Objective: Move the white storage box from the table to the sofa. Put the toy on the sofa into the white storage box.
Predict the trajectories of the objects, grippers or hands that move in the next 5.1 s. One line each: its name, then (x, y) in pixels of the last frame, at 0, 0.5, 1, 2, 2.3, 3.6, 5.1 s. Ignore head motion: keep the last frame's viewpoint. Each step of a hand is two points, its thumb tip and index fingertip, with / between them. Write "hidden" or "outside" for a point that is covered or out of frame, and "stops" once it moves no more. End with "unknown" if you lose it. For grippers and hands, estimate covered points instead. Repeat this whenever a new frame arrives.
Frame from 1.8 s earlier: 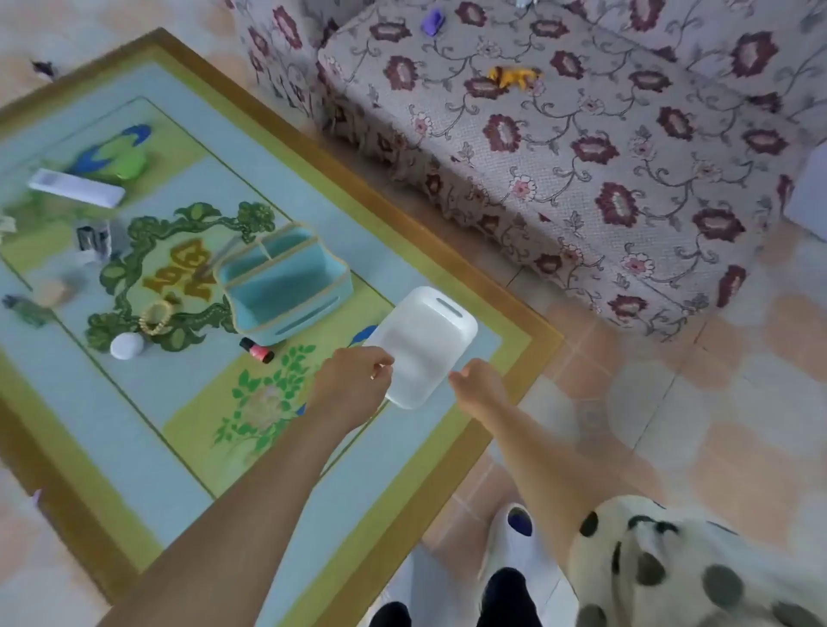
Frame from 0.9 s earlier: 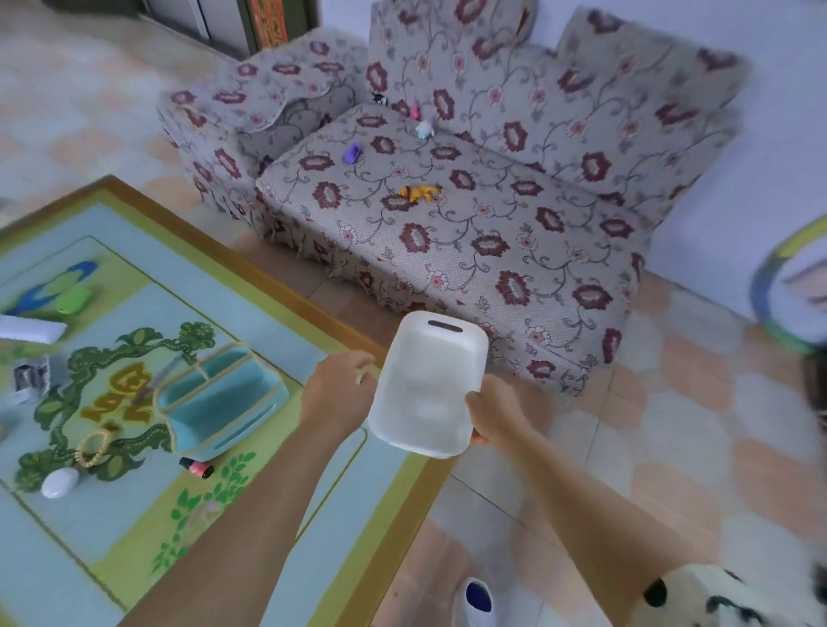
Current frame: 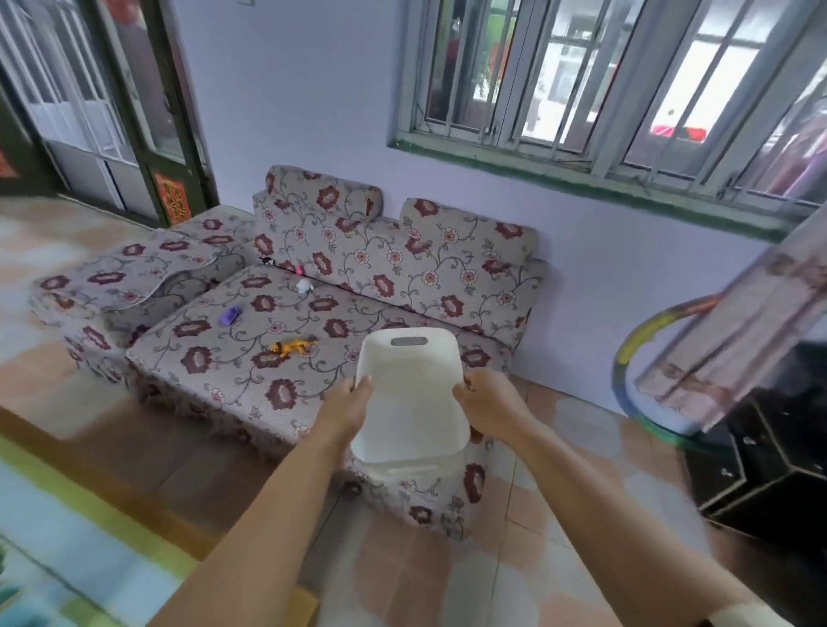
white storage box: (410, 401) (388, 301) (324, 242) (216, 213) (217, 242) (251, 294) (195, 290)
orange toy lion: (291, 348) (291, 348) (291, 348) (291, 348) (291, 348) (291, 295) (186, 303)
left hand: (369, 373)/(376, 386) (348, 287)/(357, 296) (290, 238)/(299, 245) (200, 221)/(206, 229) (202, 243)/(208, 250) (240, 297)/(239, 303) (184, 303)/(184, 306)
right hand: (465, 390)/(476, 399) (426, 294)/(434, 303) (353, 238)/(364, 244) (247, 223)/(247, 224) (255, 247)/(257, 256) (287, 298)/(292, 296) (219, 283)/(214, 286)

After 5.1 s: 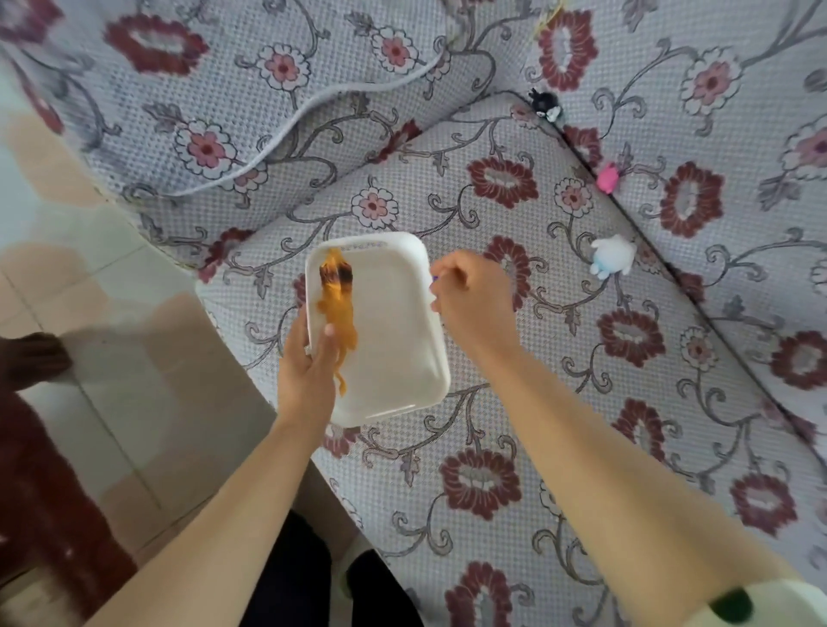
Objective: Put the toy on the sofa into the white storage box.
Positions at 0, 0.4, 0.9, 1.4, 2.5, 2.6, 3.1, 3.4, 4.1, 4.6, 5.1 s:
white storage box: (376, 328) (359, 280) (356, 257) (380, 241) (412, 238) (420, 237) (473, 242) (500, 254) (545, 261) (545, 263) (577, 236)
orange toy lion: (336, 310) (326, 252) (328, 220) (348, 192) (381, 170) (399, 169) (463, 176) (489, 193) (541, 215) (541, 221) (576, 184)
purple toy car: hidden (430, 297) (435, 298) (473, 178) (426, 218) (433, 215) (487, 206) (510, 212) (572, 225) (569, 231) (590, 191)
white and blue animal toy: (612, 256) (612, 256) (612, 256) (612, 256) (612, 256) (612, 256) (612, 256) (612, 256) (612, 256) (608, 251) (617, 214)
left hand: (332, 320)/(328, 302) (318, 266)/(323, 257) (321, 233)/(326, 228) (340, 210)/(342, 201) (372, 193)/(363, 179) (391, 185)/(378, 181) (455, 193)/(431, 186) (475, 214)/(459, 198) (520, 230)/(516, 222) (521, 235)/(517, 228) (556, 199)/(539, 189)
right hand: (450, 274)/(430, 273) (433, 306)/(424, 267) (440, 308)/(451, 294) (477, 213)/(483, 169) (443, 204)/(440, 198) (464, 196)/(456, 195) (520, 198)/(517, 192) (539, 204)/(537, 195) (636, 266)/(642, 253) (597, 256)/(623, 240) (622, 233)/(616, 194)

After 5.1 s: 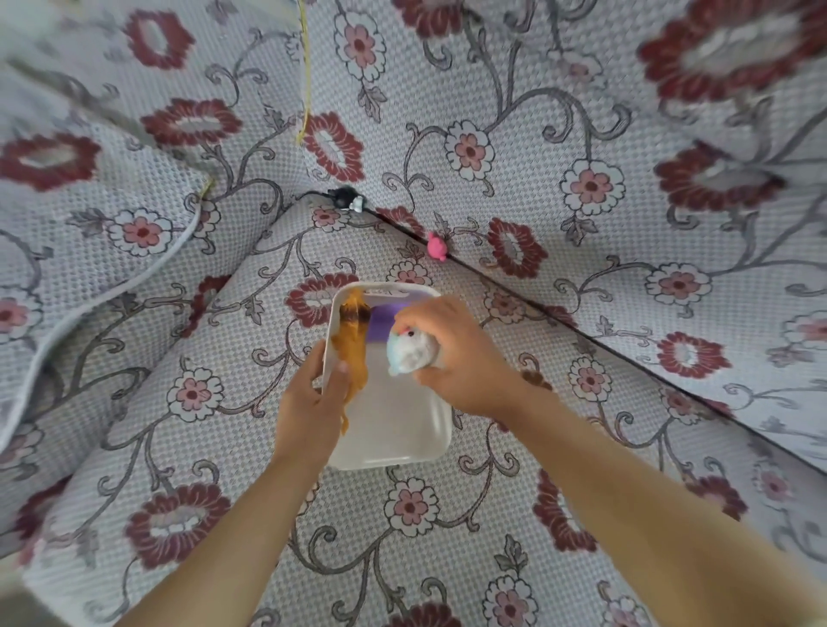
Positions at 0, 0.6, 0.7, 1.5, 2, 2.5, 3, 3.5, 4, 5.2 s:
white storage box: (388, 378) (386, 372) (378, 369) (348, 320) (339, 333) (333, 333) (322, 333) (268, 307) (257, 282) (255, 257)
orange toy lion: (351, 343) (352, 338) (341, 335) (313, 296) (305, 307) (291, 303) (282, 300) (232, 272) (221, 251) (223, 233)
purple toy car: (385, 321) (379, 299) (366, 295) (360, 268) (353, 280) (343, 264) (333, 261) (281, 239) (269, 219) (262, 204)
white and blue animal toy: (411, 350) (389, 329) (379, 325) (346, 284) (339, 296) (332, 288) (325, 287) (270, 268) (257, 245) (255, 228)
bright pink toy: (437, 247) (437, 247) (437, 247) (433, 247) (430, 248) (374, 299) (362, 286) (315, 286) (292, 253) (286, 239)
black and white pointy-eared figurine: (346, 198) (346, 198) (346, 198) (346, 198) (346, 198) (346, 198) (346, 198) (346, 198) (346, 198) (363, 202)
left hand: (342, 358)/(333, 338) (341, 353)/(344, 338) (331, 352)/(339, 344) (304, 309)/(307, 299) (299, 323)/(307, 316) (285, 318)/(295, 310) (269, 315)/(271, 300) (214, 282)/(222, 268) (206, 266)/(216, 258) (211, 243)/(218, 233)
right hand: (425, 366)/(399, 333) (428, 347)/(390, 341) (414, 347)/(383, 336) (435, 272)/(427, 224) (420, 253)/(422, 234) (369, 296)/(373, 292) (349, 287)/(353, 261) (300, 316)/(318, 274) (267, 277)/(297, 218) (352, 201)/(356, 187)

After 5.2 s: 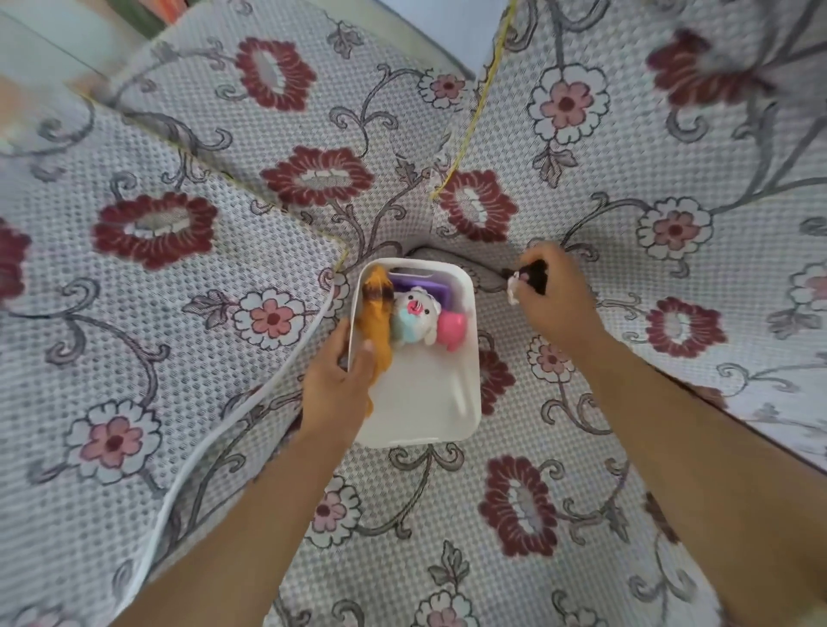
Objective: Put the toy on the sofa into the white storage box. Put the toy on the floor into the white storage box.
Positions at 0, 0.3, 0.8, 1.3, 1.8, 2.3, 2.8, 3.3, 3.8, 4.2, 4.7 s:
white storage box: (415, 352) (433, 373) (286, 609) outside hidden hidden hidden hidden hidden outside outside
orange toy lion: (375, 322) (377, 340) (171, 602) outside hidden hidden hidden hidden hidden hidden outside
purple toy car: (424, 287) (432, 291) (236, 490) outside hidden hidden hidden hidden hidden hidden outside
white and blue animal toy: (416, 317) (426, 328) (251, 541) outside outside hidden hidden hidden hidden outside outside
bright pink toy: (451, 330) (472, 336) (329, 520) outside outside hidden hidden hidden hidden outside outside
black and white pointy-eared figurine: (529, 279) (530, 355) (369, 579) outside outside hidden hidden hidden hidden outside outside
left hand: (368, 338)/(363, 318) (373, 364)/(370, 341) outside/(157, 587) outside unknown
right hand: (520, 279)/(525, 263) (517, 377)/(496, 334) outside/(356, 559) outside unknown

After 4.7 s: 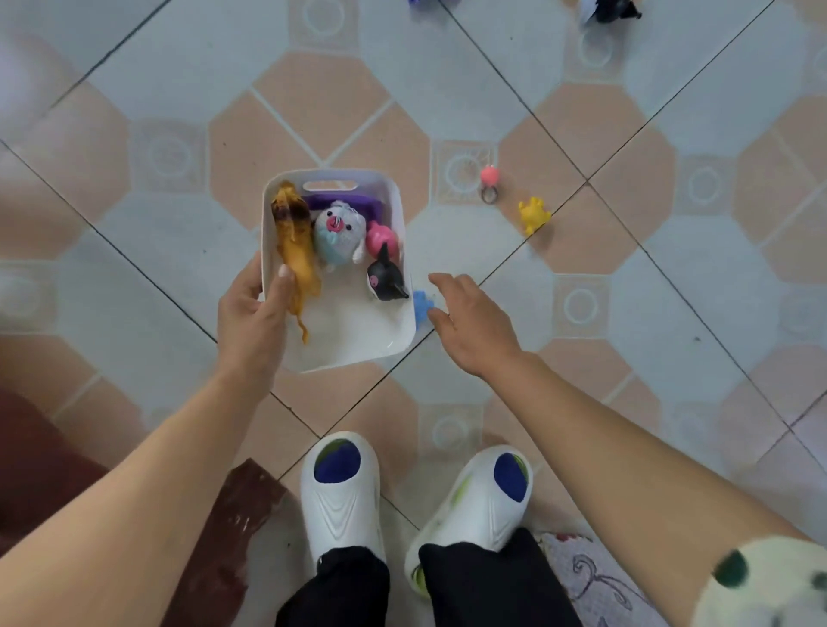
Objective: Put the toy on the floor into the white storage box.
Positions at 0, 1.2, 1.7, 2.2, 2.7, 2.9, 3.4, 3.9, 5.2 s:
white storage box: (337, 269) outside hidden hidden hidden outside (430, 19) (427, 79) (427, 15)
orange toy lion: (296, 244) outside hidden hidden hidden outside outside (391, 53) outside
purple toy car: (346, 204) outside hidden hidden hidden outside outside (429, 10) outside
white and blue animal toy: (340, 234) outside hidden hidden hidden outside outside (426, 40) outside
bright pink toy: (381, 239) outside hidden hidden hidden outside outside (462, 43) outside
black and white pointy-eared figurine: (386, 277) hidden hidden hidden hidden outside (485, 23) (468, 79) (468, 19)
small blue toy: (423, 306) hidden hidden hidden outside outside (445, 41) (438, 92) (437, 29)
coral pink keychain toy: (490, 177) (490, 177) (490, 177) (490, 177) (490, 177) (490, 177) (490, 177) hidden outside
left hand: (284, 263)/(293, 254) outside unknown

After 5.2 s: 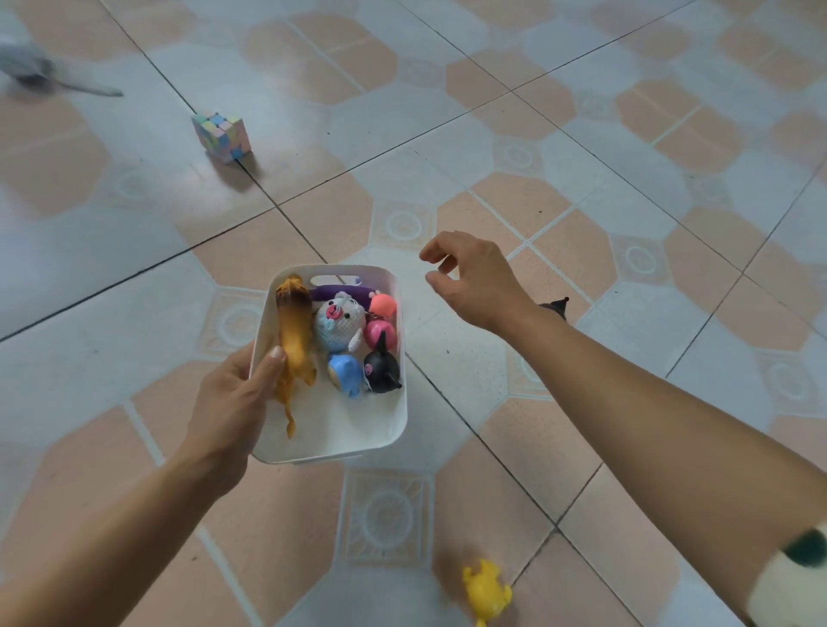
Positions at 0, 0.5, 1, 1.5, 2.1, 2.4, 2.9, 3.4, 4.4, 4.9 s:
white storage box: (331, 363) (251, 367) (272, 362) (280, 364) (300, 356) (308, 360) (330, 360) (351, 348) (412, 409) (410, 397)
orange toy lion: (296, 336) (209, 347) (225, 344) (236, 345) (248, 340) (258, 338) (281, 332) (307, 326) (378, 380) (378, 365)
purple toy car: (344, 295) (249, 301) (266, 297) (274, 292) (287, 285) (300, 288) (324, 286) (351, 282) (427, 348) (427, 333)
white and blue animal toy: (340, 322) (251, 330) (267, 326) (278, 317) (293, 317) (305, 318) (328, 318) (353, 313) (423, 377) (424, 363)
bright pink toy: (380, 334) (294, 336) (309, 333) (322, 324) (339, 320) (352, 324) (374, 324) (397, 318) (462, 394) (466, 380)
black and white pointy-eared figurine: (381, 367) (299, 367) (317, 365) (333, 357) (355, 347) (366, 351) (388, 351) (398, 351) (461, 427) (468, 396)
small blue toy: (345, 374) (266, 377) (283, 374) hidden hidden hidden hidden (364, 367) (416, 431) (418, 411)
coral pink keychain toy: (382, 306) (277, 309) (292, 307) (306, 303) (322, 297) (337, 301) (362, 301) (391, 297) (469, 375) (469, 358)
purple figurine with strap: hidden (350, 300) (328, 261) (260, 412) (270, 414) (285, 414) (301, 408) (325, 406) (373, 467) (378, 456)
small yellow toy: (486, 591) (486, 591) (486, 591) (486, 591) (486, 591) (486, 591) (486, 591) (486, 591) (539, 483) (425, 479)
left hand: (277, 347)/(299, 355) (194, 358)/(214, 358) (211, 357)/(233, 352) (208, 346)/(252, 368) (219, 345)/(265, 353) (242, 344)/(273, 355) (271, 344)/(292, 347) (306, 341)/(316, 344) (368, 392)/(372, 399) (369, 384)/(373, 381)
right hand: (431, 274)/(423, 258) (365, 303)/(349, 274) (324, 280)/(327, 253) (269, 410)/(269, 398) (273, 443)/(258, 380) (268, 442)/(269, 369) (267, 437)/(289, 385) (394, 363)/(407, 366) (514, 492)/(531, 445) (399, 491)/(419, 444)

